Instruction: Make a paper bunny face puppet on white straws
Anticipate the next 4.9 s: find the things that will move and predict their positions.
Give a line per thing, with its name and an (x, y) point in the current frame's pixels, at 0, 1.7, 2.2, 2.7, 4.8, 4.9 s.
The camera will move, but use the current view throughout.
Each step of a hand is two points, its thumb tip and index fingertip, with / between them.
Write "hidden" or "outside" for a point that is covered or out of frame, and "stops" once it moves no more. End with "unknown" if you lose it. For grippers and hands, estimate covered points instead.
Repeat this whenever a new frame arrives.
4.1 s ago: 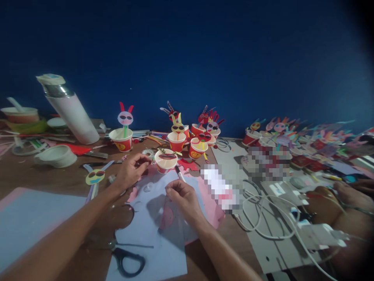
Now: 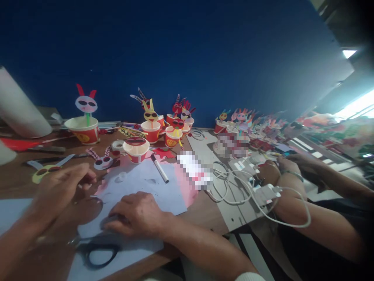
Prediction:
black-handled scissors: (85, 247) (59, 259) (68, 247) (78, 235) hidden outside
right hand: (103, 228)/(113, 216) (91, 261)/(92, 261) (96, 246)/(90, 247) (91, 241)/(81, 255) unknown

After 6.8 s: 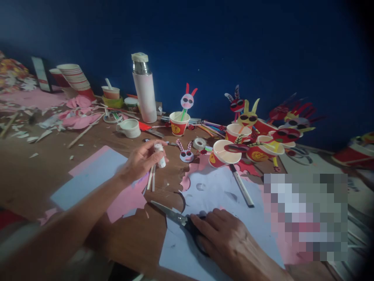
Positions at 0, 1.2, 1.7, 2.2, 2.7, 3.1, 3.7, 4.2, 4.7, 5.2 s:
white glue stick: (160, 155) (186, 195) (186, 202) (188, 211) (172, 163) (132, 135) (133, 136) stops
left hand: (165, 153)/(167, 145) (185, 199)/(193, 196) (188, 206)/(185, 208) (188, 217)/(187, 216) (174, 166)/(177, 164) (136, 137)/(135, 139) (138, 143)/(136, 142) (110, 134)/(112, 125) (127, 142)/(132, 141) (136, 147)/(140, 147)
right hand: (203, 235)/(191, 220) (203, 201)/(199, 194) (197, 208)/(194, 200) (195, 213)/(197, 221) (207, 203)/(198, 200) (197, 219)/(191, 220) (201, 210)/(196, 217) (191, 188)/(185, 185) (186, 154)/(180, 145) (185, 157)/(179, 146)

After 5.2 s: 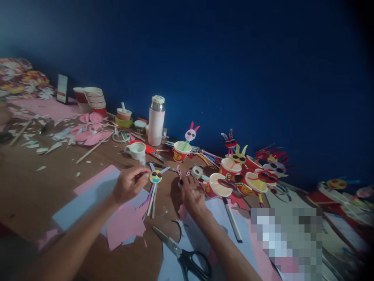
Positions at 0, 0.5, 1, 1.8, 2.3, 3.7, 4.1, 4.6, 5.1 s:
paper bunny face with striped ears: (184, 183) (184, 186) (181, 187) (174, 204) hidden (172, 191) (168, 192) (170, 194) (173, 195)
left hand: (147, 175)/(150, 175) (160, 183)/(162, 185) (156, 178)/(159, 180) (171, 192)/(173, 201) unknown
right hand: (186, 185)/(181, 174) (189, 193)/(186, 193) (188, 191)/(186, 192) (184, 202)/(183, 205) (202, 229)/(197, 222) (204, 243)/(197, 236) (205, 244)/(198, 237) (205, 244)/(199, 236) (226, 229)/(223, 216)

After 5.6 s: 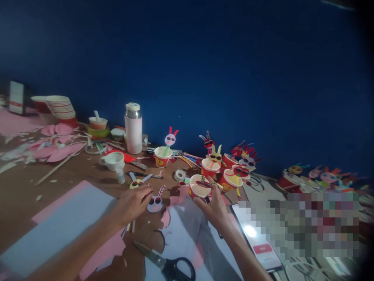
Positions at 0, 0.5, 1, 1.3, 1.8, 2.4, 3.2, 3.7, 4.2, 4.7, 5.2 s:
white glue stick: (120, 175) (120, 175) (120, 175) (120, 175) (120, 175) (120, 175) (120, 175) (114, 189) (117, 189) (120, 188) (124, 189)
paper cup with red bunny puppet: (200, 188) (197, 170) (201, 180) (200, 177) (189, 158) (173, 160) (168, 159) stops
paper cup with pink bunny puppet: (162, 157) (162, 157) (162, 158) (154, 155) (147, 155) (145, 153) stops
left hand: (151, 193)/(154, 193) (147, 188)/(152, 186) (160, 159)/(162, 159) (153, 157)/(151, 161) (144, 158)/(144, 160) (146, 163)/(149, 154) (135, 201)/(142, 203) (114, 190)/(117, 183) unknown
right hand: (196, 197)/(207, 178) (196, 176)/(202, 164) (202, 184)/(204, 174) (201, 181)/(204, 172) (188, 160)/(194, 152) (170, 161)/(175, 151) (165, 163)/(171, 151) (166, 166)/(171, 154) (180, 156)/(181, 150) (179, 158)/(180, 153) (178, 159)/(179, 154)

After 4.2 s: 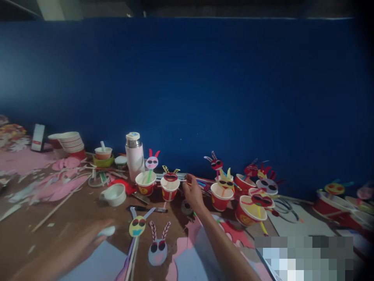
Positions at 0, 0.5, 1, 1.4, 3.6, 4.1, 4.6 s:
white glue stick: (113, 233) (117, 233) (119, 235) (129, 241) (121, 220) stops
bunch of straws: (188, 179) (188, 179) (188, 179) (188, 179) hidden (182, 179) (176, 171)

